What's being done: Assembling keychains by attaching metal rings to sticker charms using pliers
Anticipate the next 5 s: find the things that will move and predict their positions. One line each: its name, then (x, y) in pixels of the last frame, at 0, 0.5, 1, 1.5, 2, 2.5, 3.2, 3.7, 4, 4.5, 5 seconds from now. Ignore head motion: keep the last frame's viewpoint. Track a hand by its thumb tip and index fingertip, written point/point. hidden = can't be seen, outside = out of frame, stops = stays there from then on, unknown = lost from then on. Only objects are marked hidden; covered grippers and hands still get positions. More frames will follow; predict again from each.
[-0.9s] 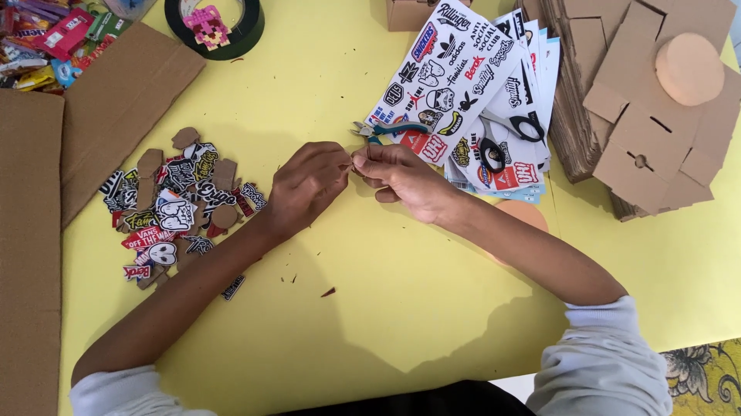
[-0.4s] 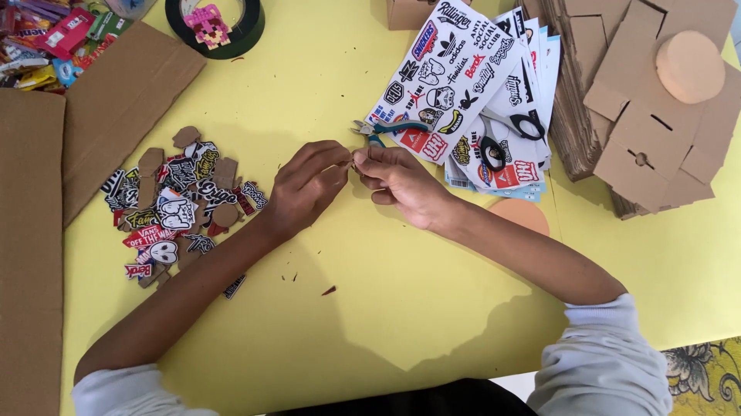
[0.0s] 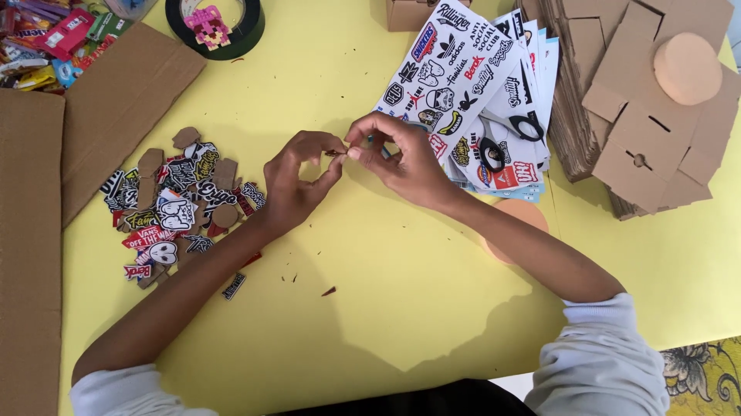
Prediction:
small sticker charm with metal ring: (339, 154) (345, 158) (343, 156) (342, 159) (350, 169) (202, 119) (189, 148) hidden hidden hidden hidden
left hand: (342, 154)/(323, 164) (344, 159)/(321, 163) (342, 155)/(315, 160) (347, 157)/(331, 162) (355, 172)/(353, 173) (214, 132)/(206, 118) (184, 153)/(188, 154) (167, 105)/(178, 113) (95, 82)/(35, 45) (101, 88)/(12, 57) (43, 1)/(35, 21)
right hand: (353, 149)/(349, 140) (353, 153)/(351, 152) (355, 152)/(354, 154) (358, 159)/(352, 156) (355, 162)/(350, 159) (365, 136)/(361, 136) (365, 139)/(361, 142) (363, 143)/(360, 146) (343, 163)/(338, 162) (242, 121)/(235, 125) (252, 94)/(240, 88)

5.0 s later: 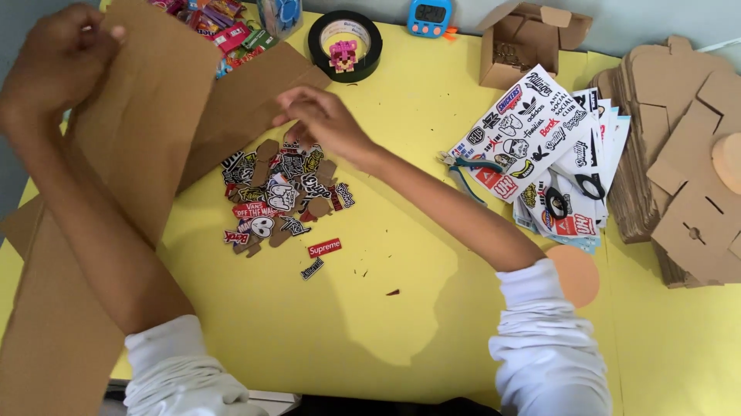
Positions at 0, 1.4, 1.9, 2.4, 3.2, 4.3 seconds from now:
long brown cardboard strip: (98, 220) (245, 285) (236, 295) (234, 296) (267, 279) (267, 279)
teal-handled pliers: (467, 169) (397, 156) (314, 115) (281, 125) stops
white logo sticker sheet: (519, 132) (519, 132) (519, 132) (519, 132) (475, 114) (465, 113)
left hand: (121, 30)/(112, 46) (354, 171)/(346, 180) (355, 174)/(342, 180) (356, 174)/(341, 184) (384, 127)/(383, 120) (394, 145)/(396, 100)
right hand: (287, 108)/(276, 103) (399, 181)/(409, 142) (325, 141)/(332, 108) (316, 128)/(314, 94) (417, 137)/(412, 119) (400, 146)/(409, 114)

